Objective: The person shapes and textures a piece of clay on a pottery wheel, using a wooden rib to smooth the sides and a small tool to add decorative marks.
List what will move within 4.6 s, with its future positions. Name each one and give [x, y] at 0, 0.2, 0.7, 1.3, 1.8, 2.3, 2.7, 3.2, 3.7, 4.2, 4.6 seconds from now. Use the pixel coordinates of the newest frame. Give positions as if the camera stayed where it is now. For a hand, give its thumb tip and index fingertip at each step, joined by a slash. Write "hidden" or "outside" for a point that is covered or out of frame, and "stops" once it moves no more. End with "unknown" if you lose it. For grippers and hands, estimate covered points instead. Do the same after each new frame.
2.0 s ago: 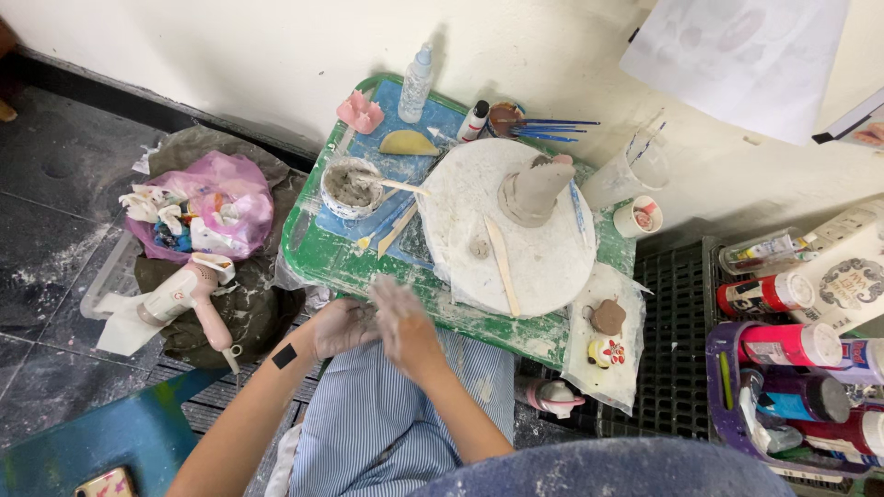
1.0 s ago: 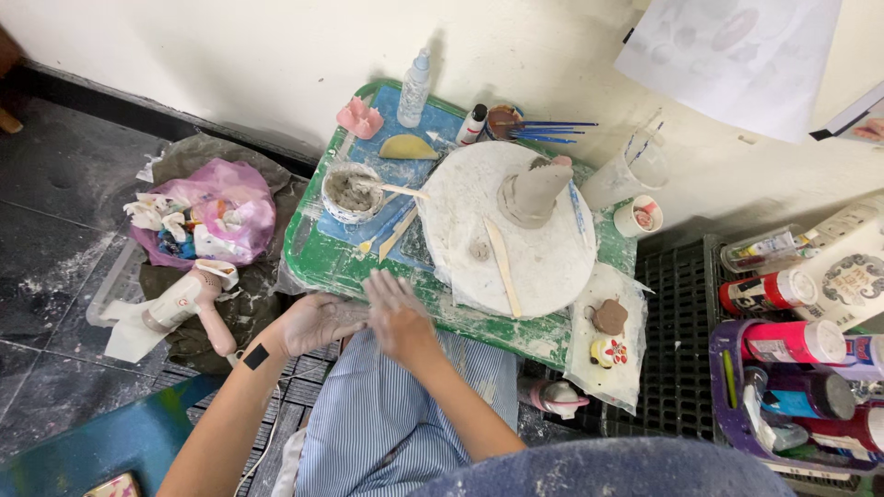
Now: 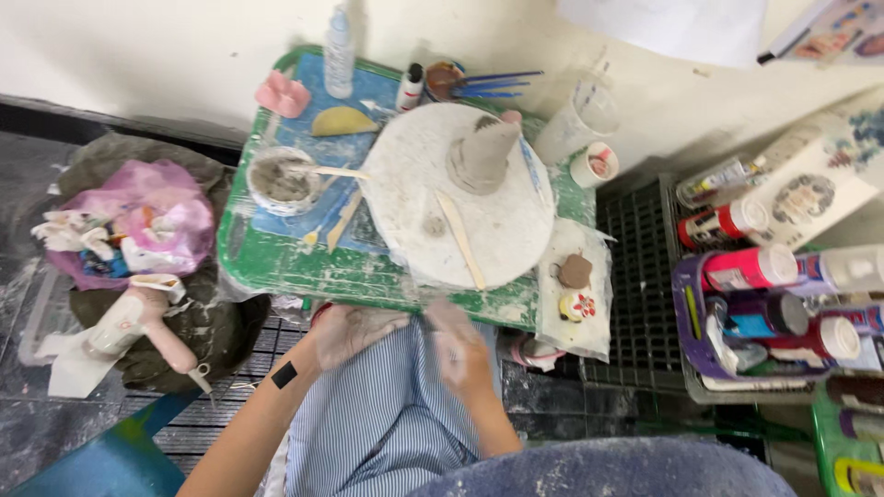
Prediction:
left hand: [362, 291]/[396, 300] [389, 300]/[422, 309] [392, 280]/[420, 288] [391, 280]/[419, 293] [393, 280]/[419, 291] [396, 282]/[425, 293] [395, 282]/[424, 302] [415, 299]/[441, 312] [438, 304]/[463, 317] [369, 273]/[405, 285] [238, 121]/[279, 131]
right hand: [438, 332]/[429, 307] [502, 321]/[514, 297] [436, 312]/[432, 281] [414, 291]/[405, 266] [410, 304]/[400, 279] [449, 302]/[454, 274] [446, 307]/[445, 279] [495, 310]/[519, 283] [494, 338]/[481, 319] [468, 333]/[452, 311] [426, 324]/[408, 309]

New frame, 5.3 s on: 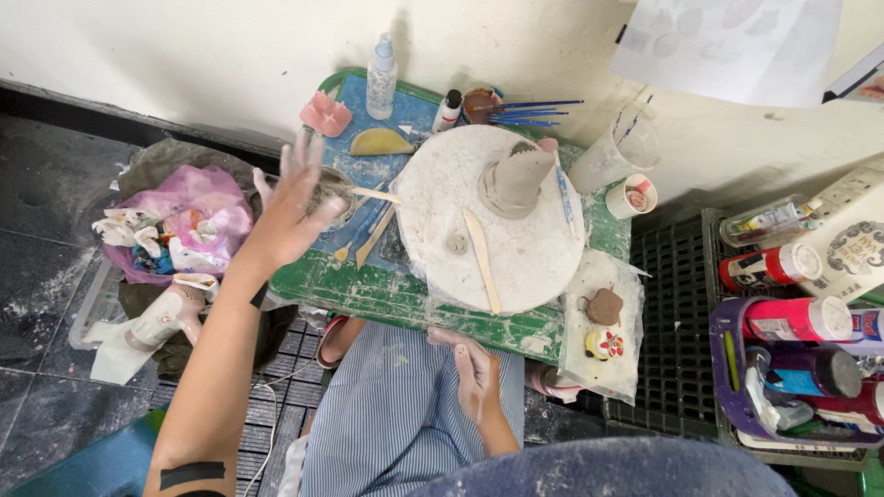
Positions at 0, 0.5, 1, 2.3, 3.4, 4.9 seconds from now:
cup of gray clay slip with wooden stick: [326, 197] [320, 194] [286, 194] [399, 298] stops
left hand: [342, 206]/[318, 140] [338, 230]/[287, 137] [311, 231]/[253, 150] [405, 334]/[356, 261] [368, 283]/[353, 260] [414, 334]/[372, 264]
right hand: [458, 344]/[438, 332] [466, 337]/[444, 324] [472, 341]/[451, 327] [467, 263]/[458, 248] [391, 332]/[439, 288] [429, 318]/[429, 309]

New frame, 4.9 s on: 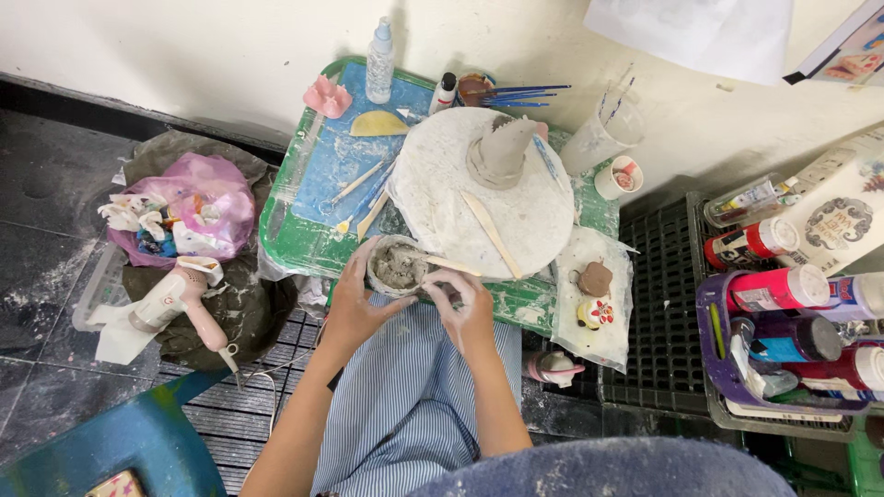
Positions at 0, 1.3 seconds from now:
left hand: [415, 300]/[376, 235] [414, 296]/[362, 250]
right hand: [429, 285]/[429, 277] [413, 294]/[424, 269]

